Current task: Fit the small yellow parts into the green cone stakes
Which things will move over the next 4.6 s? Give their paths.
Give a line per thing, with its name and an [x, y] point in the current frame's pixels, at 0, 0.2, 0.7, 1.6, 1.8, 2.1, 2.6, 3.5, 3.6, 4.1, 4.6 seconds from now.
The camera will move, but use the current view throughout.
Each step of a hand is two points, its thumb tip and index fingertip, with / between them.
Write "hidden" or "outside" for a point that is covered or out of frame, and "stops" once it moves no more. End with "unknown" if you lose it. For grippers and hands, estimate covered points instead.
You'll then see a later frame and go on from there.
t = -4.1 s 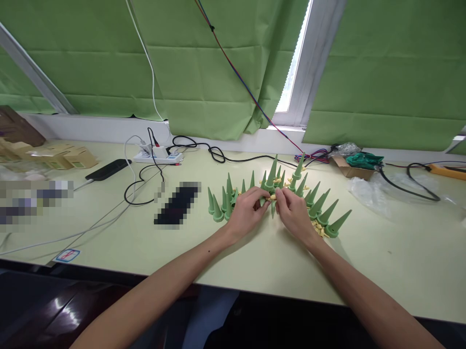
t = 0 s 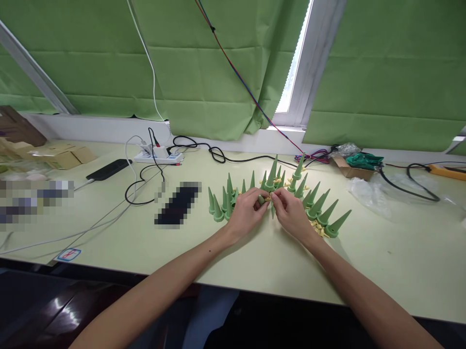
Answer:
right hand: [272, 195]/[272, 202] [272, 195]/[272, 202] [272, 195]/[278, 207] [272, 194]/[274, 205] [272, 195]/[274, 206] [272, 195]/[279, 208] [272, 194]/[283, 210] stops

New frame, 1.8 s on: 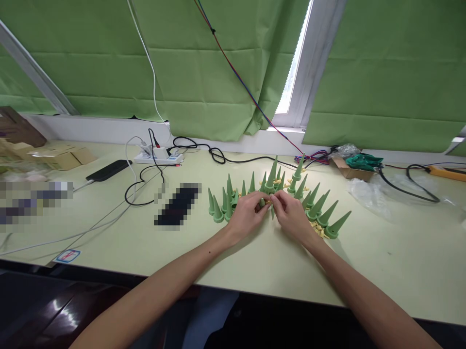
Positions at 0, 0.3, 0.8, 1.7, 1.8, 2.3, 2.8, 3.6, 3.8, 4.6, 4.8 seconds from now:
right hand: [272, 196]/[274, 206] [272, 196]/[279, 209] [272, 195]/[283, 211] [273, 196]/[281, 211] [273, 196]/[282, 211] [273, 195]/[284, 213] [274, 194]/[284, 211] [274, 194]/[284, 212] [274, 193]/[284, 212] [274, 194]/[280, 209] [273, 195]/[278, 210]

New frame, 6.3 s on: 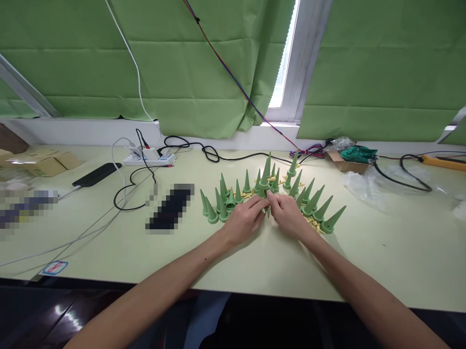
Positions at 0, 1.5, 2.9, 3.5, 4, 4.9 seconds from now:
green cone stake: [264, 209] [256, 201] [277, 154] [268, 158] [267, 162] [262, 152]
left hand: [261, 209]/[271, 206] [256, 212]/[263, 197] [278, 233]/[266, 243] [277, 234]/[263, 241] [277, 236]/[264, 245] [265, 207]/[268, 187]
right hand: [266, 191]/[276, 212] [258, 207]/[256, 205] [281, 137]/[290, 154] [267, 138]/[277, 151] [267, 144]/[275, 155] [262, 131]/[269, 145]

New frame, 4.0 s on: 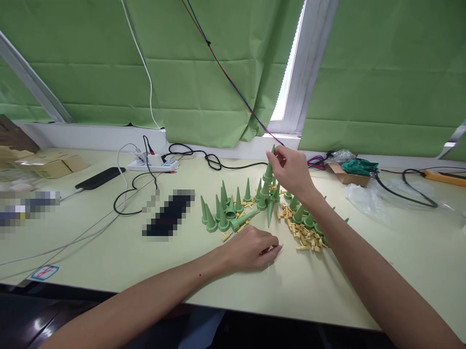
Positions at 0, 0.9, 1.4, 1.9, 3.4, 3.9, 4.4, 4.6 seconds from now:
green cone stake: [269, 171] [265, 161] [259, 163] [261, 176] hidden [261, 178] stops
left hand: [278, 248]/[264, 257] [266, 217]/[269, 196] [264, 220]/[268, 211] [266, 226]/[269, 230] [277, 245]/[273, 253] [285, 264]/[274, 271] [281, 256]/[268, 264] [283, 257]/[269, 263]
right hand: [269, 153]/[277, 164] [264, 141]/[271, 154] [260, 149]/[263, 154] [266, 164]/[265, 167] [247, 167]/[246, 171] [235, 225]/[240, 218] [242, 211]/[249, 216] [272, 192]/[277, 200]

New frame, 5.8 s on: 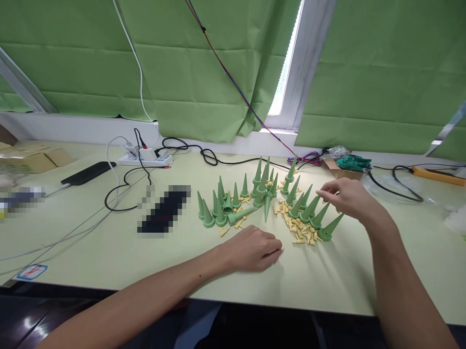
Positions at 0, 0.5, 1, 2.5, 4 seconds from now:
green cone stake: [319, 217] [320, 216] [292, 183] [269, 221] [261, 209]
left hand: [280, 251]/[266, 258] [280, 251]/[266, 258] [276, 223]/[271, 214] [274, 225]/[262, 232] [265, 210]/[263, 215]
right hand: [316, 192]/[322, 202] [322, 187]/[328, 199] [310, 167]/[313, 181] [311, 226]/[319, 227] [279, 205]/[275, 210]

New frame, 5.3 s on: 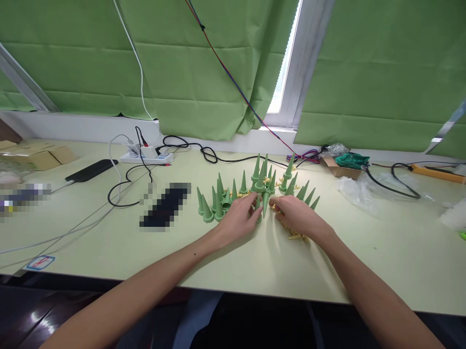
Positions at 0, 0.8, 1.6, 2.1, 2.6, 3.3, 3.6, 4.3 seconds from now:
green cone stake: [258, 203] [258, 203] [258, 201] [255, 201] [257, 204] [256, 213] [258, 210] [258, 209]
small yellow part: hidden hidden hidden hidden [274, 214] [268, 209] [265, 200] [264, 197]
left hand: [262, 207]/[262, 207] [261, 209]/[264, 205] [256, 207]/[260, 202] [261, 205]/[256, 196] [270, 224]/[263, 232] [263, 213]/[259, 221] [262, 213]/[261, 215] [260, 200]/[258, 210]
right hand: [282, 214]/[276, 214] [273, 216]/[267, 218] [277, 214]/[268, 215] [280, 214]/[269, 212] [284, 215]/[276, 217] [276, 213]/[272, 218] [268, 206]/[266, 205] [266, 199]/[270, 202]

